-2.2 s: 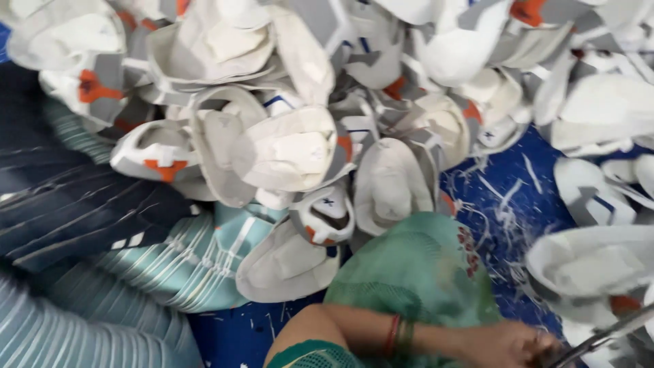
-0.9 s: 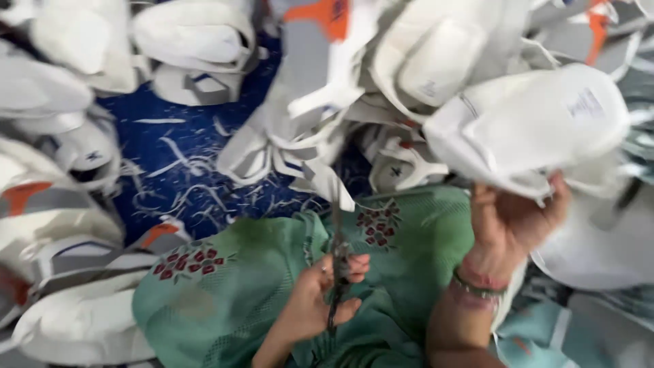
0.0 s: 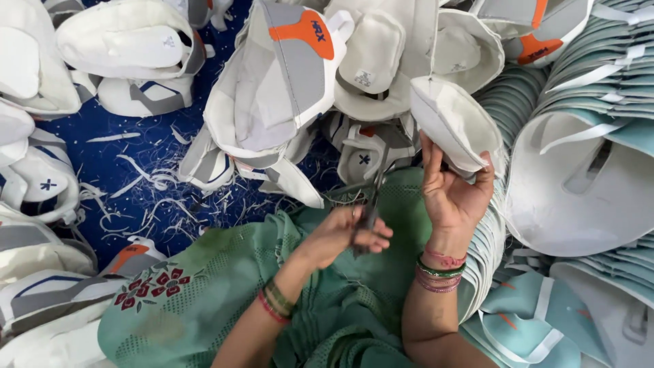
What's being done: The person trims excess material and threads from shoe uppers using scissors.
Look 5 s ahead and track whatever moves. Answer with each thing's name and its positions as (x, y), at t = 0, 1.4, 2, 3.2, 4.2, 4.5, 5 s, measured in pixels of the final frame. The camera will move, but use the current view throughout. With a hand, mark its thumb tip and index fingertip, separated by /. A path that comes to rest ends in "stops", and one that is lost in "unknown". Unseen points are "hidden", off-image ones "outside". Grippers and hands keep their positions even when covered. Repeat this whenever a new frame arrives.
large metal scissors: (372, 199) (349, 250) (342, 239) (299, 233) (342, 210) (338, 209) (337, 210)
white shoe upper with orange heel: (455, 123) (394, 204) (395, 203) (394, 202) (429, 192) (431, 192) (438, 195)
left hand: (374, 234)/(379, 226) (312, 265)/(315, 247) (310, 268)/(309, 248) (335, 262)/(313, 239) (307, 223)/(311, 199) (301, 216)/(305, 200) (302, 225)/(305, 210)
right hand: (492, 157)/(469, 126) (422, 234)/(420, 224) (421, 215)/(425, 208) (419, 245)/(426, 210) (408, 204)/(410, 199) (417, 200)/(419, 200) (425, 225)/(416, 217)

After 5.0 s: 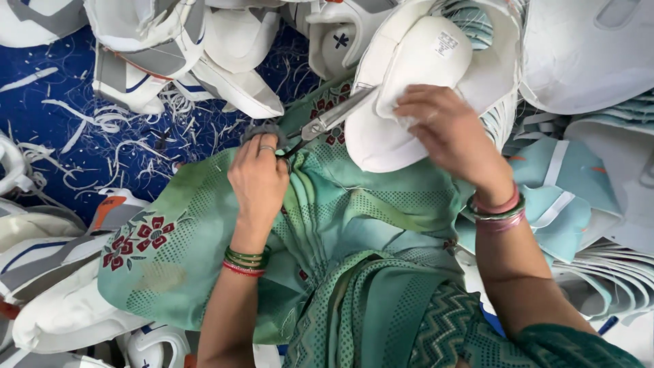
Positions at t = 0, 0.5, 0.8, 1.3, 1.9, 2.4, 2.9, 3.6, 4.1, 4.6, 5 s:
large metal scissors: (313, 129) (329, 137) (320, 128) (329, 140) (337, 152) (335, 150) (321, 152) (280, 77) (218, 159) (235, 177) (119, 196)
white shoe upper with orange heel: (429, 77) (422, 80) (428, 79) (422, 78) (425, 78) (424, 80) (420, 81) (417, 77) (353, 102) (336, 77) (281, 171)
left hand: (277, 156)/(274, 139) (287, 154)/(287, 140) (286, 157)/(283, 137) (287, 157)/(289, 144) (302, 180)/(297, 159) (299, 178)/(295, 155) (287, 180)/(285, 160) (339, 125)/(322, 112) (299, 179)/(279, 175) (261, 215)/(248, 205) (236, 216)/(222, 207)
right hand: (419, 121)/(405, 114) (409, 99)/(413, 97) (413, 92)/(418, 91) (409, 95)/(413, 94) (412, 87)/(418, 88) (414, 87)/(420, 87) (409, 103)/(409, 99) (420, 201)/(408, 207) (427, 89)/(362, 90) (401, 124)/(353, 93) (342, 208)/(327, 149)

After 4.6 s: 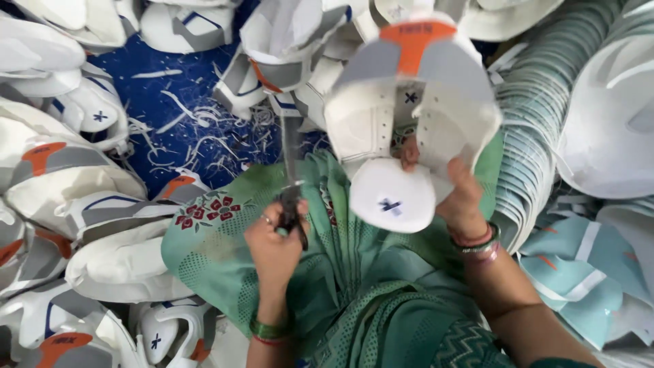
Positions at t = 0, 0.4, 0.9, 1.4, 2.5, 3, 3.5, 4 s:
large metal scissors: (290, 179) (213, 160) (176, 196) (170, 176) (213, 206) (265, 204) (327, 212) (246, 216)
white shoe upper with orange heel: (411, 118) (341, 179) (309, 172) (301, 182) (356, 147) (387, 120) (392, 122) (393, 161)
left hand: (301, 218)/(294, 205) (299, 204)/(286, 194) (292, 207)/(266, 196) (254, 194)/(246, 182) (279, 229)/(253, 216) (298, 238)/(289, 223) (325, 258)/(319, 239) (307, 252)/(297, 237)
right hand: (457, 162)/(416, 134) (379, 227)/(380, 174) (370, 215)/(365, 161) (343, 224)/(323, 174) (447, 77)/(396, 66) (406, 152)/(421, 89) (405, 162)/(421, 96) (467, 114)/(423, 106)

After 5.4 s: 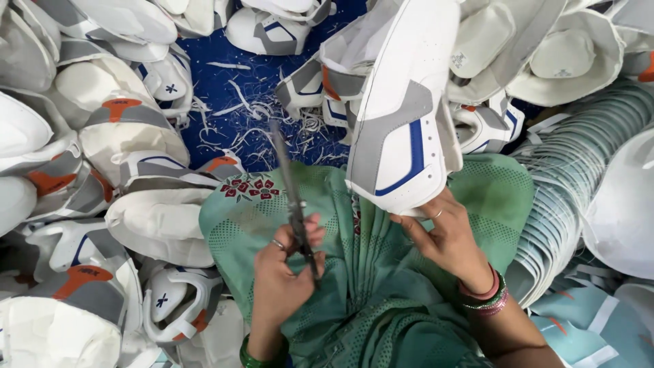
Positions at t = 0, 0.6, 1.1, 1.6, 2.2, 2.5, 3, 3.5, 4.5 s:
large metal scissors: (294, 210) (319, 203) (310, 213) (250, 182) (286, 181) outside (268, 173) (368, 175) (378, 182)
white shoe upper with orange heel: (404, 112) (413, 108) (408, 127) (418, 174) (369, 211) hidden hidden hidden hidden
white shoe upper with orange heel: hidden hidden hidden hidden hidden hidden (392, 158) (437, 215) (623, 172)
left hand: (321, 253)/(312, 229) (318, 248)/(307, 229) (313, 265)/(336, 252) (308, 225)/(292, 210) (309, 198)/(289, 191) outside (300, 190)/(286, 179) (403, 221)/(399, 211) (402, 228)/(399, 213)
right hand: (395, 219)/(398, 197) (402, 216)/(395, 201) (409, 236)/(408, 223) (522, 187)/(466, 161) (456, 183)/(443, 176) (419, 166)/(427, 146) (417, 151)/(420, 150) (485, 225)/(464, 164) outside

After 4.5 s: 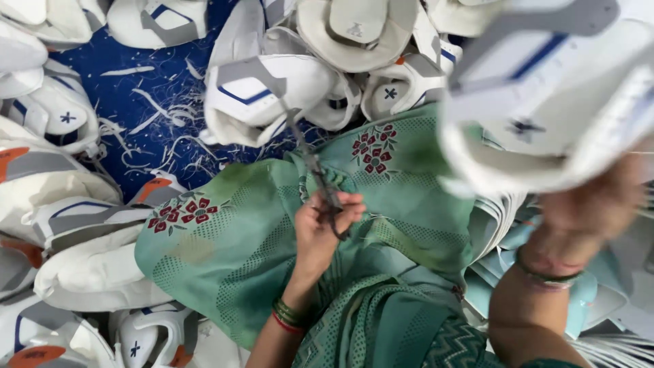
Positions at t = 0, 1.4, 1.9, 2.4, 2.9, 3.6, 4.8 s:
large metal scissors: (316, 172) (396, 225) (393, 229) (392, 222) (403, 220) (354, 180) (355, 151)
white shoe upper with orange heel: (547, 97) (413, 151) (410, 152) (405, 151) (412, 154) (477, 145) (451, 134)
left hand: (353, 213)/(347, 197) (362, 267)/(377, 271) (369, 275)/(382, 269) (370, 274)/(385, 266) (392, 272)/(398, 263) (400, 225)/(378, 185) (313, 155)/(319, 139)
right hand: (593, 151)/(589, 118) (447, 178)/(447, 172) (444, 179)/(446, 175) (446, 163)/(445, 154) (525, 155)/(522, 149) (457, 166)/(469, 140) (435, 146)/(436, 146)

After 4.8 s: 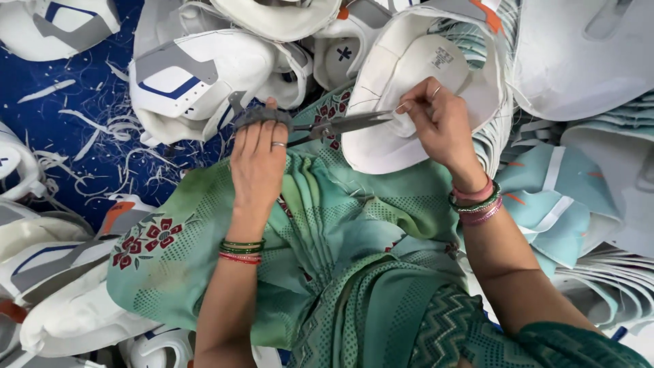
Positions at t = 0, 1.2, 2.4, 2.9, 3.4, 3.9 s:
large metal scissors: (322, 129) (316, 128) (273, 215) (245, 230) (271, 204) (290, 229)
white shoe upper with orange heel: (424, 87) (440, 88) (281, 57) (253, 91) (265, 93) (267, 84)
left hand: (278, 143)/(279, 124) (322, 161)/(309, 133) (277, 252)/(240, 228) (252, 259)/(225, 242) (277, 248)/(252, 228) (314, 265)/(309, 250)
right hand: (408, 104)/(409, 104) (421, 156)/(417, 153) (335, 94)/(342, 68) (314, 88)/(316, 93) (294, 123)/(297, 68) (290, 118)/(288, 56)

